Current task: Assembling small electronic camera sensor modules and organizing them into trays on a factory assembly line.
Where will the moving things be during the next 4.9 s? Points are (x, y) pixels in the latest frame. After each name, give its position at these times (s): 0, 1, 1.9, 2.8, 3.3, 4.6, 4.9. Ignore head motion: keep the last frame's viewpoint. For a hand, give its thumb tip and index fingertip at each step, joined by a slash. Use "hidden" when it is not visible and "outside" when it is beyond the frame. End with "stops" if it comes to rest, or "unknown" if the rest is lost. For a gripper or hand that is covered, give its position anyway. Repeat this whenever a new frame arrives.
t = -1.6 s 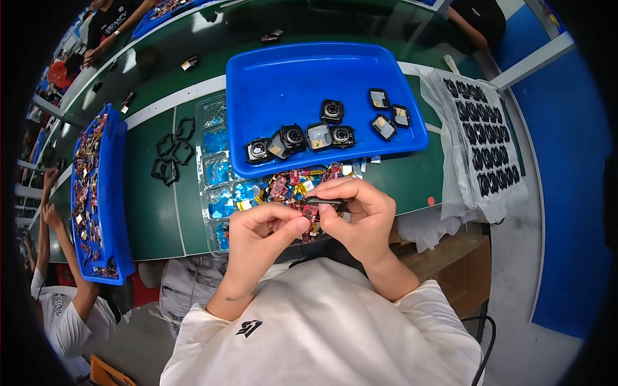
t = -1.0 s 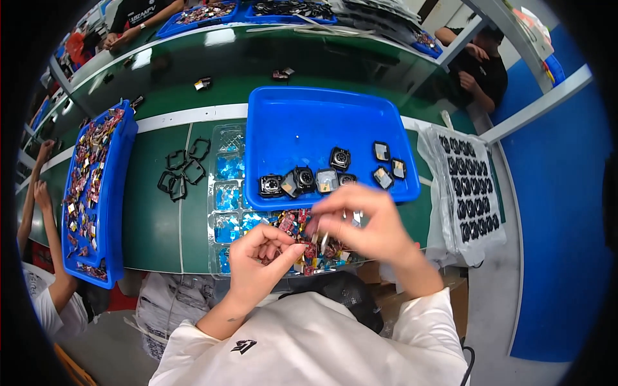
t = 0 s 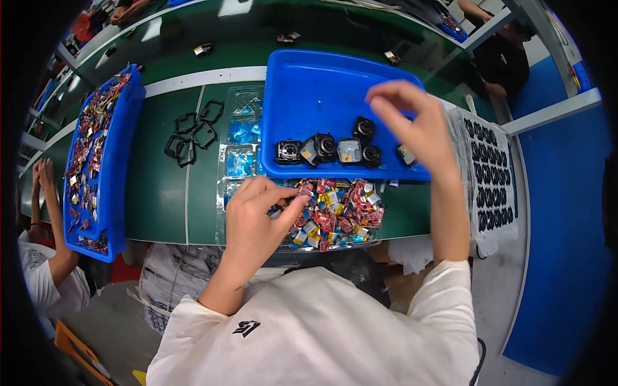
black watch case: (350, 150) (350, 150) (350, 150) (350, 150) (350, 150) (364, 145) (375, 137)
red circuit board with battery: (305, 191) (262, 183) (322, 213) (329, 223) (326, 246) (322, 235) (315, 232)
left hand: (299, 199)/(293, 191) (252, 189)/(250, 188) (308, 218)/(310, 218) (316, 231)/(318, 224) (324, 243)/(323, 239) (319, 235)/(316, 232) (313, 234)/(311, 231)
right hand: (379, 104)/(376, 94) (317, 199)/(320, 189) (331, 209)/(337, 203) (339, 223)/(341, 214) (340, 246)/(338, 245) (339, 156)/(367, 142) (365, 143)/(371, 138)

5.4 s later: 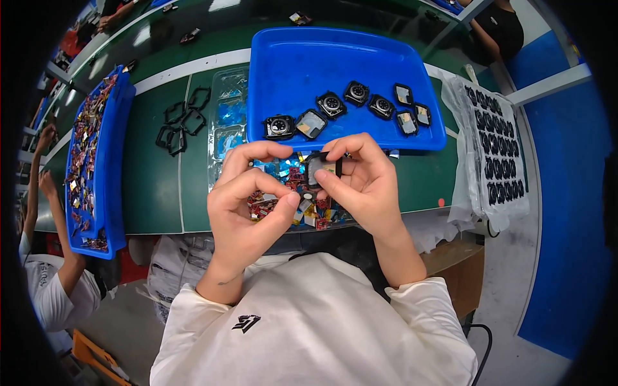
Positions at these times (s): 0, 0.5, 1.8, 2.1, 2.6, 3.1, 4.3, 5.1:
black watch case: (323, 170) (313, 180) (324, 178) (305, 175) (342, 34) (373, 28) (344, 22) (344, 22)
red circuit board with battery: (297, 198) (306, 187) (315, 177) (302, 178) (334, 35) (368, 26) (341, 22) (341, 22)
red circuit board with battery: hidden hidden hidden hidden hidden hidden (256, 171) (290, 173)
left hand: (295, 199)/(289, 196) (299, 182)/(296, 181) (306, 187)/(303, 179) (303, 191)/(294, 183) (256, 170)/(257, 151) (244, 161)/(241, 150) (246, 177)/(246, 163) (280, 183)/(273, 169)
right hand: (321, 175)/(327, 158) (311, 186)/(306, 156) (323, 181)/(323, 163) (325, 188)/(322, 171) (365, 38)/(361, 36) (380, 28)/(383, 30) (284, 184)/(279, 164) (315, 175)/(308, 168)

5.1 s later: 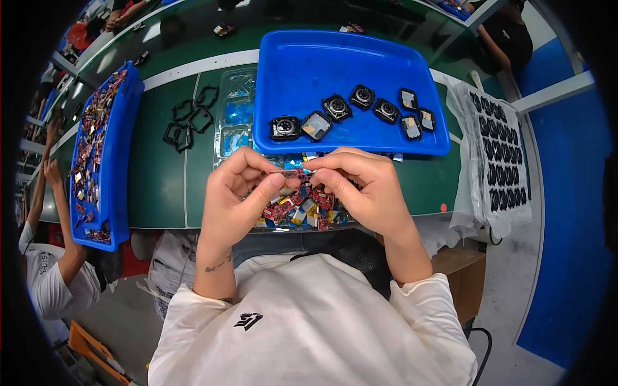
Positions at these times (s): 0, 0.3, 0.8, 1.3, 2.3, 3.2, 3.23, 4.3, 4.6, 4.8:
black watch case: (316, 125) (316, 125) (316, 125) (316, 125) (304, 151) (313, 150) (313, 150) (320, 154) stops
red circuit board with battery: (295, 174) (306, 188) (305, 203) (283, 185) (291, 161) (304, 160) (304, 161) (308, 163) (308, 158) (309, 164)
left hand: (285, 182)/(279, 169) (301, 199)/(297, 187) (299, 204)/(297, 201) (280, 187)/(278, 186) (291, 152)/(292, 149) (302, 159)/(303, 154) (302, 159)/(304, 154) (298, 168)/(299, 158) (299, 163)/(287, 151) (302, 162)/(288, 146)
right hand: (319, 177)/(313, 169) (316, 188)/(317, 183) (326, 176)/(330, 182) (336, 120)/(319, 99) (307, 155)/(304, 128) (313, 155)/(317, 140) (314, 155)/(318, 141) (319, 157)/(322, 145) (319, 163)/(324, 149) (319, 163)/(326, 148)

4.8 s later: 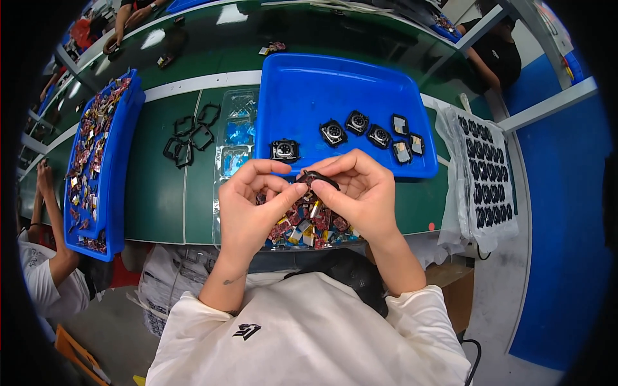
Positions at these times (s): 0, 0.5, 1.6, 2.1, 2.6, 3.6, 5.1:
black watch case: (318, 180) (367, 55) (284, 48) stops
black watch case: (333, 132) (333, 132) (333, 132) (333, 132) (333, 132) (333, 132) (342, 199)
red circuit board with battery: (310, 187) (364, 58) (284, 48) stops
red circuit board with battery: hidden hidden (307, 208) (312, 211) (317, 218) (322, 232) (309, 227)
left hand: (301, 184)/(287, 168) (267, 169)/(267, 165) (306, 211)/(297, 210) (300, 206)/(300, 214) (308, 223)/(306, 208) (313, 231)/(309, 226) (305, 229)/(300, 224)
right hand: (317, 186)/(323, 173) (372, 53)/(374, 52) (317, 218)/(319, 208) (325, 217)/(327, 210) (330, 218)/(329, 213) (331, 235)/(335, 232) (340, 196)/(335, 183)

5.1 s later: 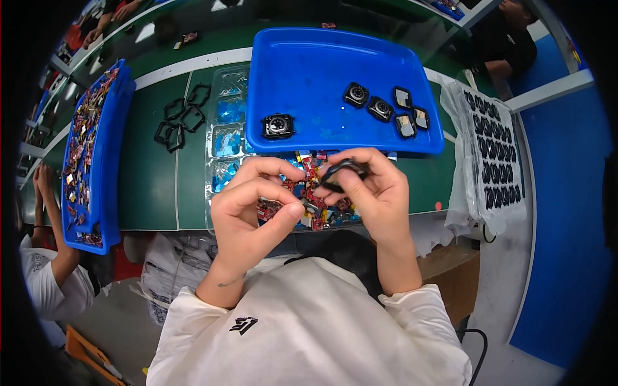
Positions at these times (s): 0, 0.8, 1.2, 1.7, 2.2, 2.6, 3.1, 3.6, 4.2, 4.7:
black watch case: (343, 175) (318, 197) (313, 195) (324, 193) (327, 195) (318, 198) (327, 162) (386, 29) (369, 28) (369, 28)
red circuit board with battery: (306, 206) (308, 203) (305, 201) (311, 198) (317, 200) (316, 208) (323, 172) (348, 90) (367, 28) (367, 28)
left hand: (301, 207)/(296, 202) (305, 202)/(305, 198) (301, 197)/(300, 195) (306, 207)/(301, 200) (307, 208)/(306, 208) (310, 204)/(300, 191) (304, 200)/(303, 180) (275, 184)/(273, 167) (287, 190)/(287, 174) (276, 180)/(273, 172)
right hand: (340, 170)/(334, 157) (311, 204)/(305, 180) (312, 205)/(301, 180) (331, 190)/(315, 176) (329, 193)/(322, 177) (324, 206)/(327, 184) (350, 162)/(342, 155) (382, 25)/(386, 32) (343, 152)/(340, 131) (310, 174)/(312, 167)

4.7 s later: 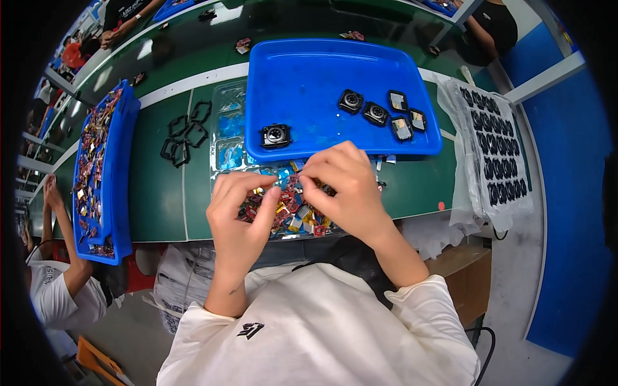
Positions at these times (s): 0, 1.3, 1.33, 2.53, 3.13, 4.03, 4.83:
black watch case: (275, 136) (275, 136) (275, 136) (275, 136) (275, 136) (275, 136) (306, 151)
red circuit board with battery: hidden (292, 179) (292, 181) (300, 201) (309, 208) (284, 204) (275, 197)
left hand: (275, 191)/(272, 183) (281, 181)/(273, 162) (282, 182)/(273, 160) (290, 209)/(294, 195) (299, 216)/(296, 208) (282, 210)/(281, 206) (272, 198)/(271, 194)
right hand: (308, 183)/(309, 176) (305, 182)/(305, 173) (306, 181)/(308, 173) (297, 219)/(315, 210) (321, 204)/(321, 199) (293, 176)/(276, 129) (307, 153)/(299, 135)

